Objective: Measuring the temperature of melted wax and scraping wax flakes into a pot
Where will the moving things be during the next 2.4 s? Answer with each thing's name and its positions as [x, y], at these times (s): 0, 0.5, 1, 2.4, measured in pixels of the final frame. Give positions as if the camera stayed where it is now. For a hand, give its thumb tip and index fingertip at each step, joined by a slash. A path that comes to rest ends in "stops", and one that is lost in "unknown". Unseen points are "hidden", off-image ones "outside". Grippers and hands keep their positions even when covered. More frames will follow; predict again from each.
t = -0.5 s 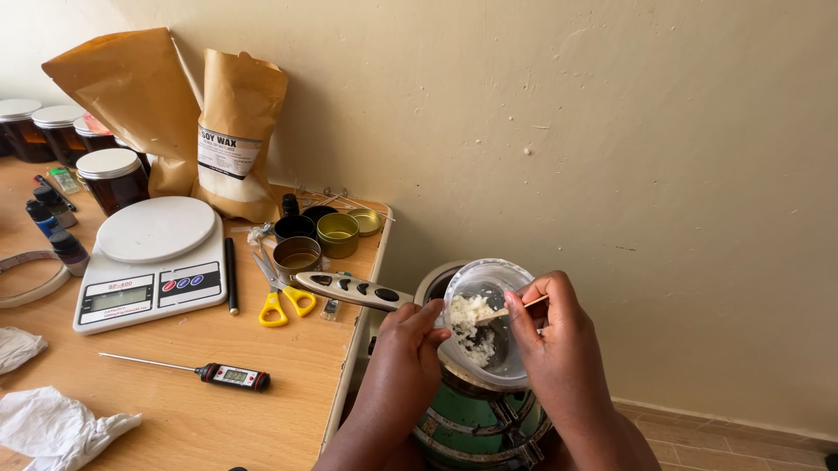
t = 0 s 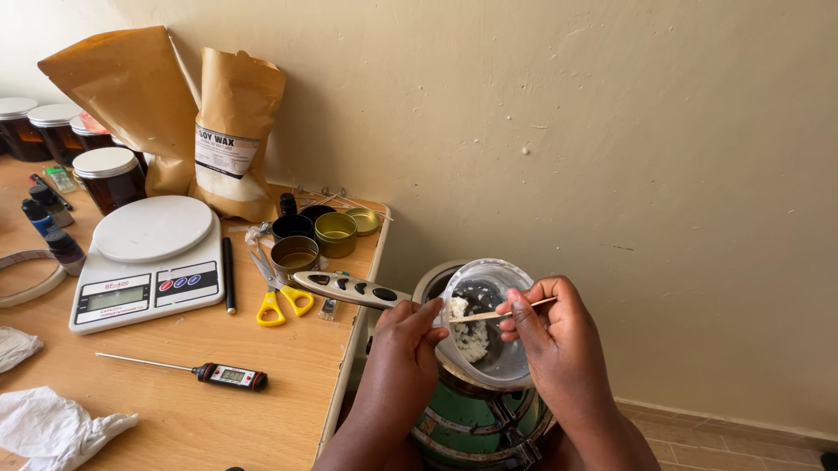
wooden stirring stick: [498, 314] [511, 319] [517, 314] [501, 338]
left hand: [432, 329]/[444, 299] [435, 328]/[447, 299] [430, 329]/[443, 299] [425, 313]/[424, 291]
right hand: [516, 296]/[523, 308] [515, 304]/[524, 312] [520, 302]/[529, 313] [527, 393]/[530, 387]

